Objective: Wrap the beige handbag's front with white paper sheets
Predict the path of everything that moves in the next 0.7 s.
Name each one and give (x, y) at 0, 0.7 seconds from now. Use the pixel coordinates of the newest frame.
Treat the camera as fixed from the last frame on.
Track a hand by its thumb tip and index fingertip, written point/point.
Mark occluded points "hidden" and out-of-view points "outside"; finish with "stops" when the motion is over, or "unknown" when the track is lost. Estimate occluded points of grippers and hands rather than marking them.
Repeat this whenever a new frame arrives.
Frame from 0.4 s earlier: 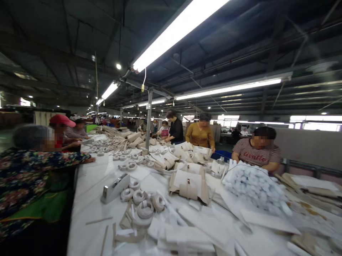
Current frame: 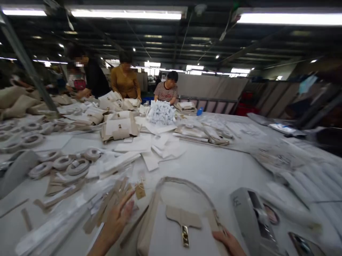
beige handbag: (182, 224) (179, 216)
white paper sheet: (182, 238) (179, 227)
left hand: (132, 199)/(135, 189) (144, 224)/(139, 208)
right hand: (215, 228)/(210, 221) (207, 210)/(203, 207)

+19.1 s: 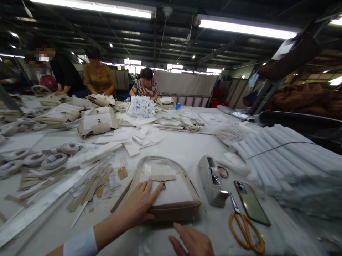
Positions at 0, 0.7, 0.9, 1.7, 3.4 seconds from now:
white paper sheet: (170, 193) (164, 194) stops
left hand: (151, 221)/(161, 184) (149, 216)/(158, 190) (141, 214)/(142, 206) (146, 203)/(150, 203) (145, 208)/(155, 204)

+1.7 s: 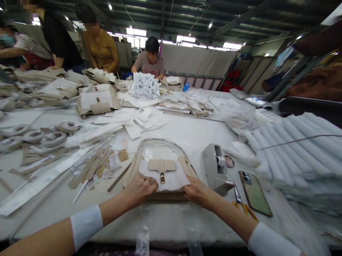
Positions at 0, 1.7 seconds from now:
right hand: (184, 189)/(182, 189) (178, 186)/(164, 185)

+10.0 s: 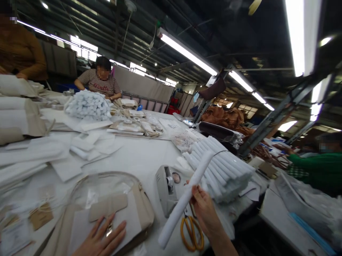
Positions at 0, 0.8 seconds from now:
white foam roll: (186, 198) outside
right hand: (195, 186)/(190, 184) (121, 255)/outside

